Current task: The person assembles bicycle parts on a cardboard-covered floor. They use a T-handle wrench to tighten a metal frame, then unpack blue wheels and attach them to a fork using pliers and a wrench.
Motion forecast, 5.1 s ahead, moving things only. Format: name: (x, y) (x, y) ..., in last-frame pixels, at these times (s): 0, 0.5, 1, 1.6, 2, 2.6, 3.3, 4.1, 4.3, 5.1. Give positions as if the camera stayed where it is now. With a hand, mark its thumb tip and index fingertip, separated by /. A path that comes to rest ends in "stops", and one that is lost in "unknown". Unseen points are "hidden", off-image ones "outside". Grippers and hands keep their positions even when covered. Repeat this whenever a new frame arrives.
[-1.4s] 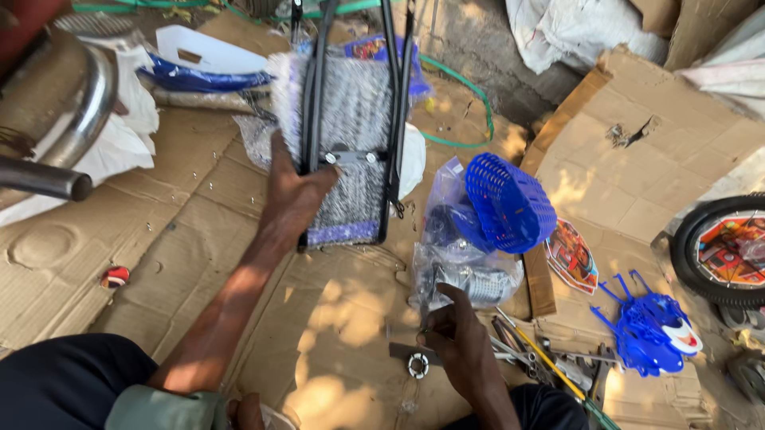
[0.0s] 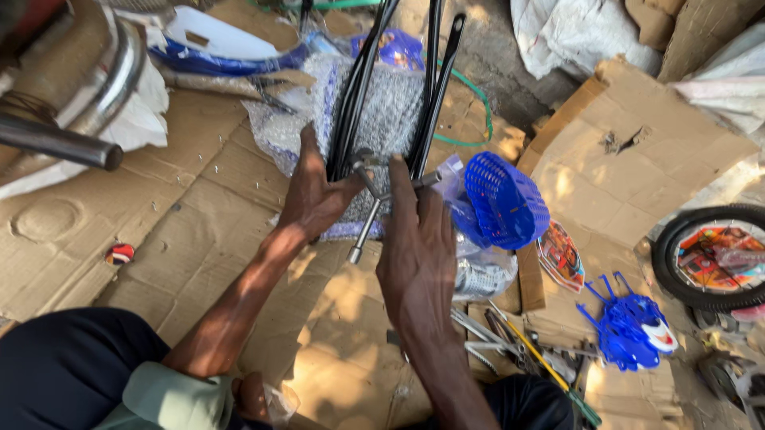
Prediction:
black rack with bubble-wrapped seat: (377, 137) (385, 147) (388, 141) (388, 143) (404, 146) (402, 146) (398, 147) (400, 147) (406, 146) (386, 143)
Y-shaped socket wrench: (380, 197) (396, 210) (406, 208) (375, 232) (402, 215) (404, 214) (397, 209) (409, 215) (382, 230) (398, 240)
left hand: (376, 174)/(325, 124) (383, 184)/(329, 125) (380, 187)/(334, 128) (373, 180)/(339, 131) (374, 180)/(344, 134) (390, 186)/(339, 127) (389, 190)/(335, 134) (386, 188)/(335, 134) (377, 192)/(340, 137) (367, 180)/(312, 128)
right hand: (391, 212)/(404, 173) (405, 204)/(375, 234) (401, 206)/(381, 237) (386, 230)/(381, 181) (391, 205)/(383, 194) (410, 203)/(401, 211) (388, 225)/(398, 213) (387, 256)/(425, 232) (375, 202)/(388, 201) (392, 226)/(400, 245)

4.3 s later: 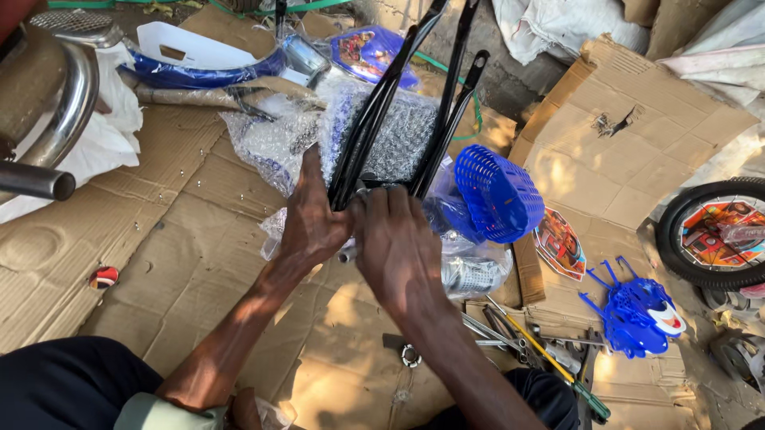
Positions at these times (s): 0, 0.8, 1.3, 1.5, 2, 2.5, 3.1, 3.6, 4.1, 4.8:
black rack with bubble-wrapped seat: (386, 149) (365, 148) (368, 151) (371, 156) (367, 153) (368, 152) (372, 156) (370, 150) (369, 155) (372, 157)
Y-shaped socket wrench: (365, 239) (382, 249) (388, 237) (405, 241) (405, 220) (408, 226) (407, 230) (398, 229) (398, 235) (404, 238)
left hand: (359, 199)/(318, 146) (349, 187)/(289, 138) (344, 196)/(302, 145) (352, 197)/(296, 143) (348, 195)/(299, 145) (348, 194)/(291, 147) (350, 196)/(295, 148) (350, 197)/(293, 146) (360, 195)/(292, 143) (378, 187)/(285, 94)
right hand: (356, 211)/(369, 209) (374, 236)/(384, 254) (382, 231)/(398, 224) (405, 192)/(391, 199) (395, 209)/(404, 204) (398, 184)/(385, 191) (394, 193)/(384, 208) (397, 211)/(404, 215) (401, 204)/(390, 191) (443, 212)/(377, 242)

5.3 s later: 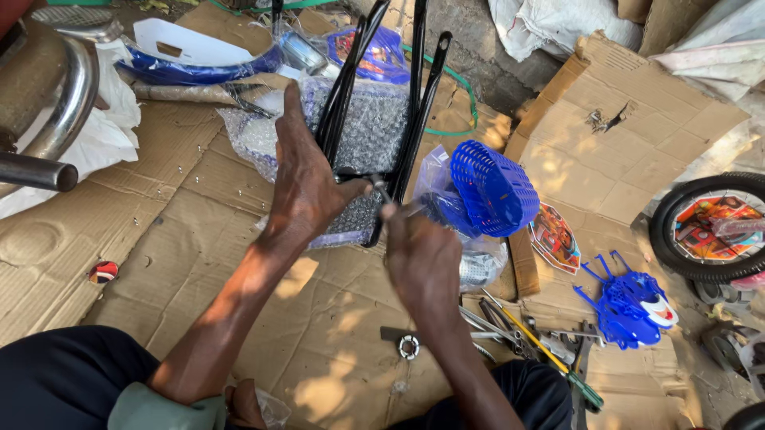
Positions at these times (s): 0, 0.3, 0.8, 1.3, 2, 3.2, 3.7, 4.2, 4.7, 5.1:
black rack with bubble-wrapped seat: (365, 147) (357, 142) (365, 148) (350, 141) (362, 147) (352, 141) (519, 200) (614, 206) (567, 219) (567, 219)
Y-shaped socket wrench: (397, 213) (406, 213) (401, 217) (400, 214) (398, 221) (318, 321) stops
left hand: (375, 188)/(284, 90) (377, 178)/(281, 82) (377, 184)/(288, 93) (372, 177)/(275, 92) (353, 157)/(303, 137) (306, 131)/(304, 124) (415, 172)/(413, 160) (277, 211)/(276, 209) (295, 212)/(294, 209) (301, 214)/(299, 216)
right hand: (352, 244)/(396, 217) (424, 199)/(390, 216) (379, 226)/(404, 221) (395, 237)/(409, 235) (391, 200)/(385, 215) (372, 323)/(446, 268) (507, 354)/(562, 322) (624, 255)/(622, 249) (497, 220)/(501, 214) (439, 215)/(443, 213)

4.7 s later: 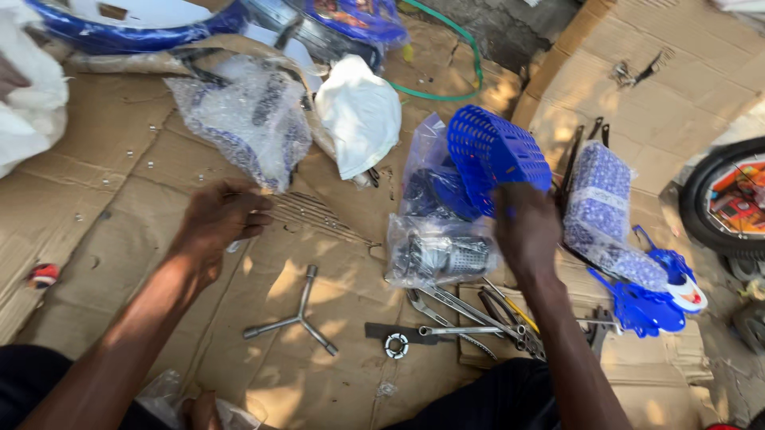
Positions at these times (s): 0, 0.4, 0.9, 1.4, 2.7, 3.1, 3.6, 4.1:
translucent plastic bag with red print: (433, 179) (423, 173) (364, 205) (259, 262) (276, 256) (272, 269) (263, 274) (268, 264)
blue training wheel: hidden hidden (363, 206) (251, 240) (274, 254) (269, 262) (274, 273) (275, 275)
plastic-wrapped bottle: (442, 252) (442, 252) (382, 348) (399, 340) stops
blue plastic basket: (498, 155) (498, 155) (472, 175) (446, 191) stops
left hand: (260, 194)/(260, 190) (268, 196)/(268, 198) (237, 174)/(293, 189) (225, 160)/(255, 166) (262, 191)/(256, 203) (277, 237)/(247, 184) (292, 230)/(277, 207) (295, 220)/(286, 222)
right hand: (499, 197)/(505, 190) (433, 191)/(438, 188) (409, 184)/(405, 169) (315, 256)/(307, 249) (287, 231)/(303, 208) (279, 218)/(275, 203) (307, 196)/(315, 203) (319, 188)/(323, 191)

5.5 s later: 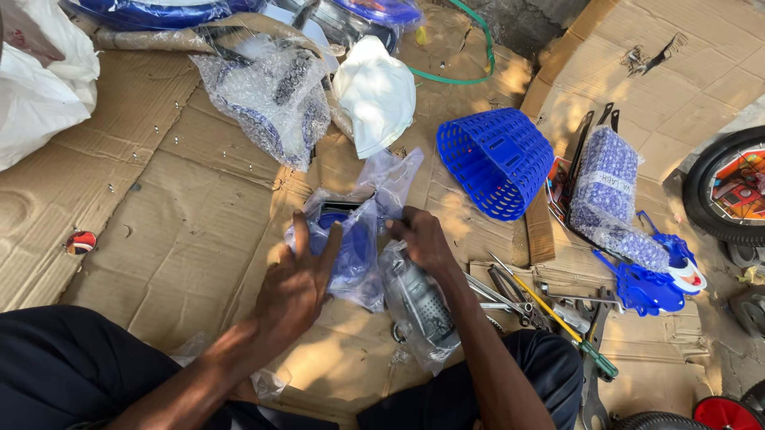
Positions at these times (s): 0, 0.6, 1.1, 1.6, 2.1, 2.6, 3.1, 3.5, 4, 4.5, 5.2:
translucent plastic bag with red print: (356, 233) (361, 193) (378, 177) (373, 168) (272, 237) (264, 350) (229, 390) (235, 358) (238, 398) (231, 363) (231, 363)
blue training wheel: (341, 247) (348, 196) (349, 190) (350, 184) (350, 178) (350, 178) (350, 178) (350, 178) (350, 178) (337, 179) (256, 135)
blue training wheel: hidden hidden hidden hidden (425, 170) (425, 170) (425, 170) (425, 170) (425, 170) (409, 168) (336, 194)
black metal brackets: (344, 205) (360, 217) (374, 227) stops
left hand: (326, 295)/(336, 223) (299, 164)/(303, 180) (298, 135)/(315, 161) (295, 134)/(307, 163) (282, 145)/(289, 154) (328, 147)/(334, 145) (246, 174)/(247, 169) (305, 169)/(305, 163) (320, 182)/(310, 180) (329, 193)/(306, 191) (222, 146)/(219, 143)
right hand: (389, 223)/(396, 225) (437, 176)/(437, 188) (480, 149)/(487, 163) (478, 150)/(484, 161) (273, 234)/(301, 185) (255, 322)/(240, 316) (514, 300)/(510, 287) (563, 305)/(556, 292) (601, 315)/(595, 307) (406, 191)/(412, 185) (384, 181)/(389, 155)

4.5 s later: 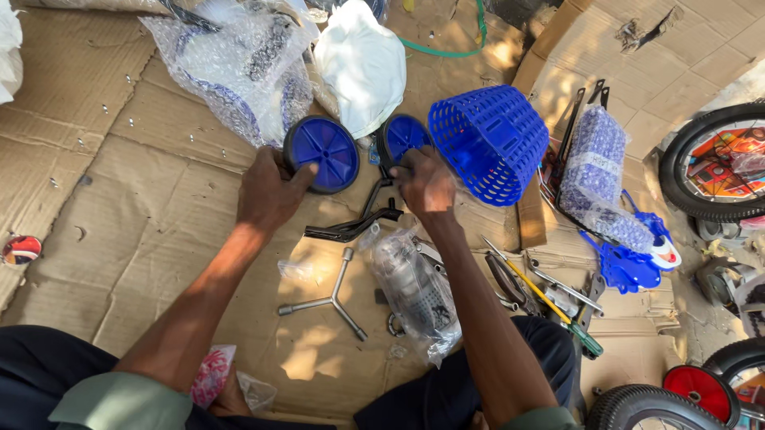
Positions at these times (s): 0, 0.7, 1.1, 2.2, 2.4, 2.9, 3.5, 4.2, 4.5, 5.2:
blue training wheel: (322, 154) (226, 101) (250, 120) (285, 157) (288, 152) (316, 140) stops
blue training wheel: (405, 143) (333, 182) stops
plastic-wrapped bottle: (416, 290) (416, 290) (416, 290) (407, 281) (377, 342) (359, 375) stops
small clear packet of bolts: (369, 235) (369, 235) (369, 235) (369, 235) (369, 235) (378, 233) (388, 228) (361, 214) (369, 211) (370, 208)
small bluish metal hardware piece: (372, 153) (377, 142) (406, 152) (569, 251) stops
left hand: (313, 171)/(286, 168) (182, 115)/(177, 111) (215, 136)/(210, 130) (250, 150)/(254, 144) (253, 151)/(252, 149) (251, 138)/(242, 132) (373, 230)/(378, 217) (351, 201)/(350, 206) (360, 200)/(357, 204) (366, 204)/(362, 208)
right hand: (400, 169)/(406, 162) (375, 157)/(382, 128) (393, 155)/(402, 144) (382, 303)/(400, 250) (359, 369)/(366, 294) (381, 249)/(378, 244) (390, 237)/(388, 227) (364, 228)/(368, 227) (381, 220)/(376, 211) (370, 217)/(363, 216)

